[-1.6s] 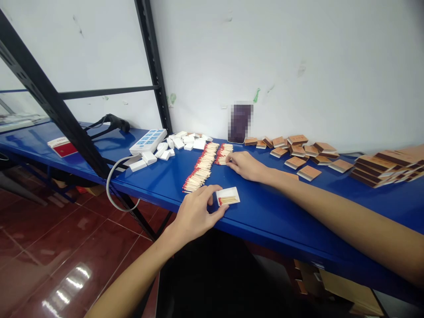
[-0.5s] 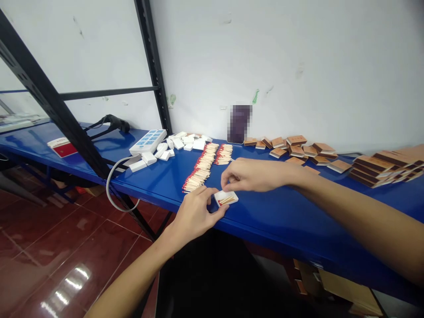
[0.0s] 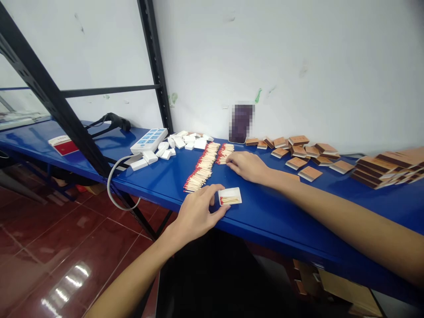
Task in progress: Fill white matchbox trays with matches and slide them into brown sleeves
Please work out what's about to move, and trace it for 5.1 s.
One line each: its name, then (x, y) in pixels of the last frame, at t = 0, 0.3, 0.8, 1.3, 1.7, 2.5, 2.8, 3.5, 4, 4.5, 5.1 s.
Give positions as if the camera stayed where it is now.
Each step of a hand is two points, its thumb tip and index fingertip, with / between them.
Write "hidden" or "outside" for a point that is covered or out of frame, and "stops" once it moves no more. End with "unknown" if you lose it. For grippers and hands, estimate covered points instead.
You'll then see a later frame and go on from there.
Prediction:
right hand: (230, 163)/(228, 166) (230, 164)/(228, 167) (229, 166)/(227, 165) (229, 165)/(225, 164) (229, 166)/(224, 166) (225, 172)/(227, 174) (227, 171)/(230, 174) (233, 172)/(230, 174) (230, 164)/(227, 167) (229, 165)/(227, 165) (231, 170)/(237, 174)

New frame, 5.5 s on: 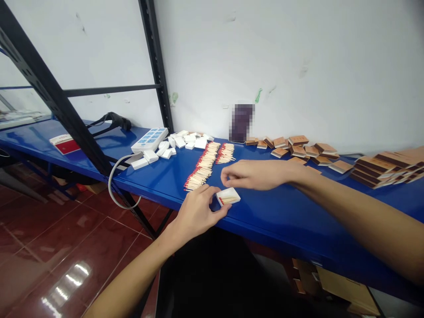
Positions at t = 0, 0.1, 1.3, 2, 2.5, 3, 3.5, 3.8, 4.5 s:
red-tipped match: hidden hidden (224, 167) (227, 194) hidden hidden hidden hidden hidden
red-tipped match: hidden hidden hidden hidden hidden hidden hidden (225, 168) (226, 191)
right hand: (227, 185)/(229, 189) (225, 175)/(225, 179) (228, 165)/(229, 168) (234, 195)/(235, 201) (232, 162)/(230, 160) (228, 162)/(226, 163) (228, 163)/(228, 166) (229, 168)/(232, 172) (233, 192)/(240, 194)

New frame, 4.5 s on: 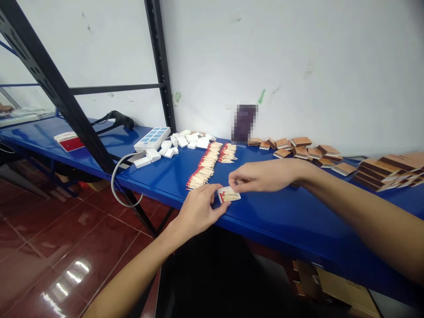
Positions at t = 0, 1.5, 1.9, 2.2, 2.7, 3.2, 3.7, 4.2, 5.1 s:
red-tipped match: hidden (227, 168) (228, 171) (229, 192) hidden hidden hidden hidden hidden
left hand: (228, 201)/(226, 189) (236, 209)/(229, 199) (232, 206)/(220, 194) (230, 203)/(219, 196) (232, 204)/(228, 197) (230, 199)/(228, 190) (232, 203)/(228, 191) (232, 204)/(227, 192) (229, 199)/(225, 197)
right hand: (236, 192)/(242, 194) (232, 168)/(234, 171) (234, 170)/(237, 174) (234, 191)/(239, 196) (235, 160)/(235, 161) (231, 162)/(229, 164) (231, 163)/(226, 164) (229, 165)/(230, 168) (235, 163)/(234, 164)

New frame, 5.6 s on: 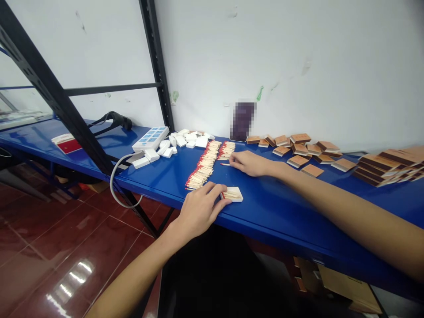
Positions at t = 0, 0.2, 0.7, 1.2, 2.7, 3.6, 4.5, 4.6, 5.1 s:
red-tipped match: (225, 164) (228, 165) (229, 188) hidden hidden hidden hidden hidden hidden
left hand: (229, 199)/(227, 193) (229, 198)/(226, 194) (227, 199)/(224, 185) (229, 200)/(227, 191) (228, 200)/(223, 182) (229, 200)/(231, 193) stops
right hand: (230, 163)/(232, 167) (234, 164)/(238, 169) (233, 187)/(240, 190) (226, 159)/(225, 161) (234, 178)/(239, 181) (232, 160)/(231, 162) (230, 189)/(237, 194) (229, 190)/(236, 194) (234, 156)/(234, 155)

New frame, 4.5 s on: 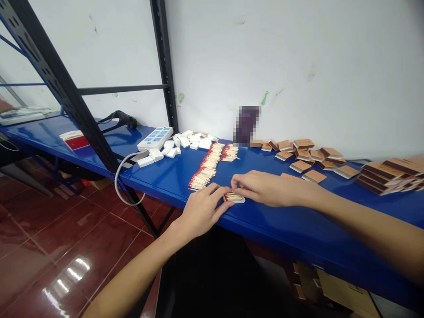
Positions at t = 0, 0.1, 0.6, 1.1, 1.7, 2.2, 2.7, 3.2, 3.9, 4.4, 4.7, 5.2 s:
red-tipped match: hidden hidden hidden (234, 158) (229, 165) (233, 192) hidden hidden hidden hidden hidden hidden
left hand: (232, 203)/(231, 193) (231, 202)/(230, 194) (232, 202)/(230, 195) (232, 203)/(231, 194) (231, 202)/(230, 184) (233, 203)/(233, 188) (232, 203)/(231, 195) (232, 203)/(230, 192) (232, 202)/(231, 193) (232, 203)/(229, 184) (233, 204)/(231, 190) (233, 204)/(231, 196)
right hand: (233, 191)/(239, 195) (231, 191)/(238, 196) (237, 159)/(236, 157) (239, 158)/(239, 161) (235, 165)/(237, 168) (236, 195)/(242, 199) (235, 162)/(235, 162) (230, 161)/(232, 164) (228, 161)/(229, 164) (231, 166)/(234, 170) (235, 190)/(241, 196) (234, 165)/(235, 169)

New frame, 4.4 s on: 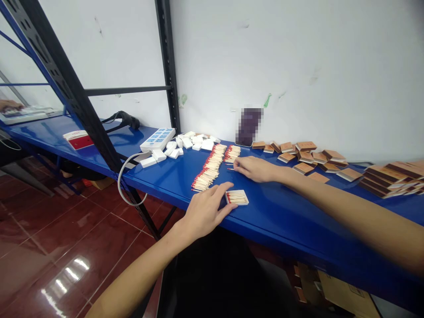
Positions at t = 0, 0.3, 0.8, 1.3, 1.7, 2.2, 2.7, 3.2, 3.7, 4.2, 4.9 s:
red-tipped match: hidden hidden hidden hidden hidden (229, 166) (233, 177) (238, 179) (237, 195) hidden hidden
left hand: (236, 204)/(233, 185) (237, 205)/(235, 191) (237, 206)/(234, 197) (237, 205)/(234, 195) (237, 205)/(234, 195) (237, 205)/(234, 195) (236, 206)/(234, 196) (237, 206)/(234, 194) (236, 206)/(236, 194) (236, 204)/(242, 192) (236, 205)/(237, 192)
right hand: (234, 167)/(237, 171) (239, 192)/(244, 198) (238, 167)/(238, 170) (231, 163)/(230, 167) (232, 164)/(234, 171) (232, 166)/(233, 170) (234, 176)/(237, 179) (241, 177)/(244, 180) (239, 194)/(241, 196) (236, 174)/(231, 176) (232, 164)/(234, 168)

